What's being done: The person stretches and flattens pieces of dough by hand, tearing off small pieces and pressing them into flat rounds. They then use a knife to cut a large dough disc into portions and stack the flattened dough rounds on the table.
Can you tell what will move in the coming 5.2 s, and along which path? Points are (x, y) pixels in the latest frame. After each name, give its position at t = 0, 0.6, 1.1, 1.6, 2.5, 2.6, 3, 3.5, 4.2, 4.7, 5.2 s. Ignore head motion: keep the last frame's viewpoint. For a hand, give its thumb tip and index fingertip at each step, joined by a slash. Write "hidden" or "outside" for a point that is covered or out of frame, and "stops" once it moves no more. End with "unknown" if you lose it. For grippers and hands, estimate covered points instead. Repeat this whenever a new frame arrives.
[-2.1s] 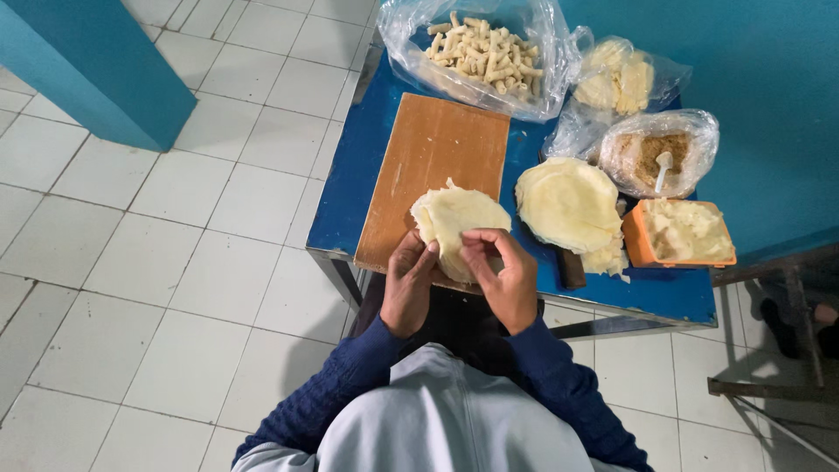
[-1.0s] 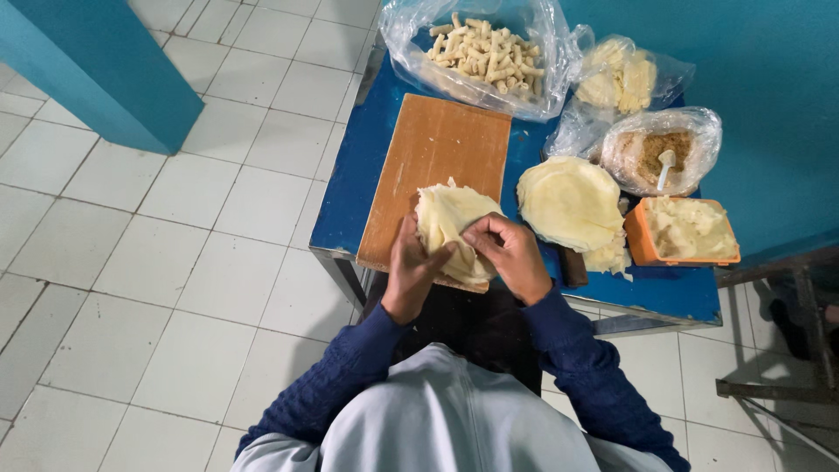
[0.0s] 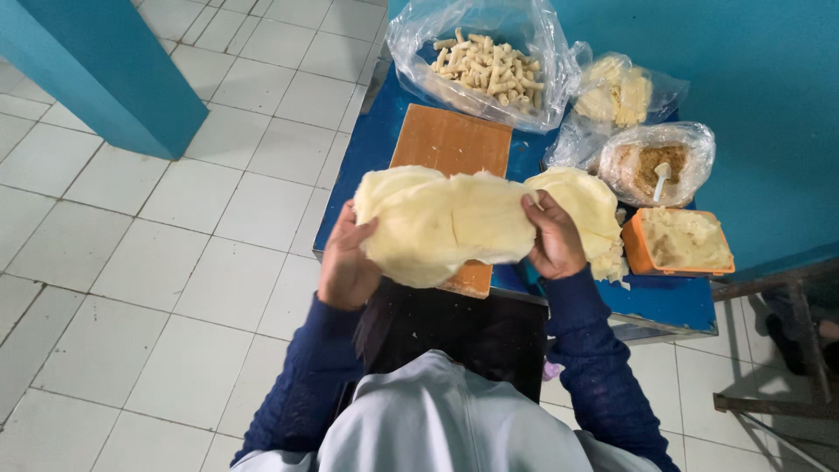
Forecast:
stack of thin dough rounds: (409, 226) (336, 221) (341, 220) (389, 229) (414, 234) stops
thin pale dough round: (493, 219) (484, 219) (454, 230) (469, 216) (460, 226) (460, 224) (465, 249) (470, 259) (507, 218) (465, 176) hidden
thin pale dough round: hidden hidden hidden hidden hidden hidden hidden hidden (353, 194) (373, 168) (471, 185)
left hand: (372, 219)/(374, 193) (296, 224)/(288, 194) (302, 225)/(293, 195) (355, 224)/(348, 198) (433, 216)/(432, 215) (428, 213)/(427, 210) (470, 239)/(462, 221) (466, 241)/(449, 234) (300, 187)/(320, 177) (344, 158)/(348, 146) (459, 160)/(465, 144)
right hand: (530, 199)/(527, 197) (509, 185)/(498, 173) (460, 228)/(461, 213) (488, 208)/(487, 211) (492, 219)/(491, 217) (496, 221)/(492, 219) (481, 241)/(471, 224) (488, 247)/(484, 243) (564, 203)/(552, 193) (468, 217)/(458, 197) (496, 168)/(493, 161)

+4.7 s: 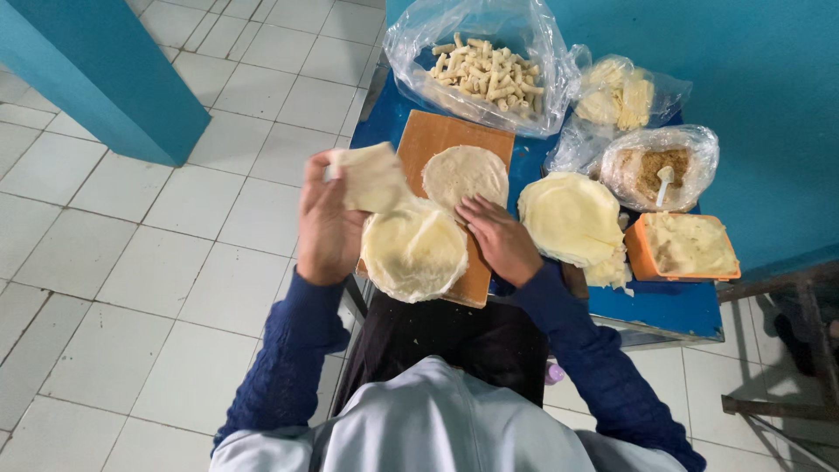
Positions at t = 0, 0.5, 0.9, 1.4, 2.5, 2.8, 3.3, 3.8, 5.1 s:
stack of thin dough rounds: (414, 249) (414, 249) (414, 249) (414, 249) (418, 248) (400, 248) (409, 258) (424, 268) (350, 239)
thin pale dough round: (371, 178) (472, 190) (471, 186) (467, 185) (462, 182) (462, 182) (462, 182) (462, 182) hidden
thin pale dough round: hidden hidden hidden hidden hidden hidden hidden (481, 262) (465, 185)
left hand: (343, 167)/(347, 155) (459, 165)/(465, 149) (440, 165)/(452, 136) (441, 160)/(442, 129) (399, 260)/(387, 256) (425, 260)/(384, 238) (395, 250)/(392, 231) (397, 246)/(408, 215) (314, 241)/(328, 218)
right hand: (469, 223)/(459, 203) (497, 172)/(494, 166) (494, 161)/(494, 147) (500, 155)/(500, 138) (429, 239)/(436, 237) (426, 248)/(428, 243) (464, 245)/(449, 231) (503, 254)/(493, 239) (493, 166)/(491, 141)

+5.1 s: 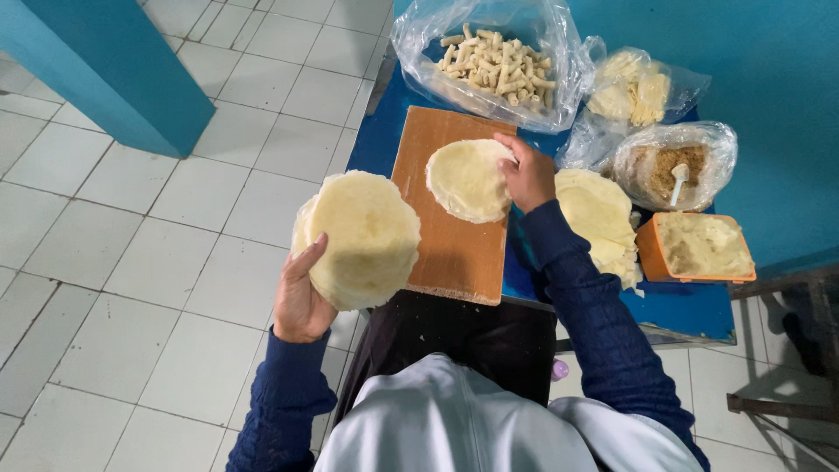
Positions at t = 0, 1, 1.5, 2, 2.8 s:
stack of thin dough rounds: (357, 240) (465, 219) (472, 224) (473, 236) (459, 251)
left hand: (319, 237)/(333, 214) (423, 220)/(464, 208) (427, 228)/(470, 228) (446, 253)/(475, 233) (446, 260)/(430, 225)
right hand: (501, 161)/(499, 135) (458, 287)/(466, 247) (455, 263)/(462, 251) (480, 233)/(485, 227) (472, 251)/(470, 246)

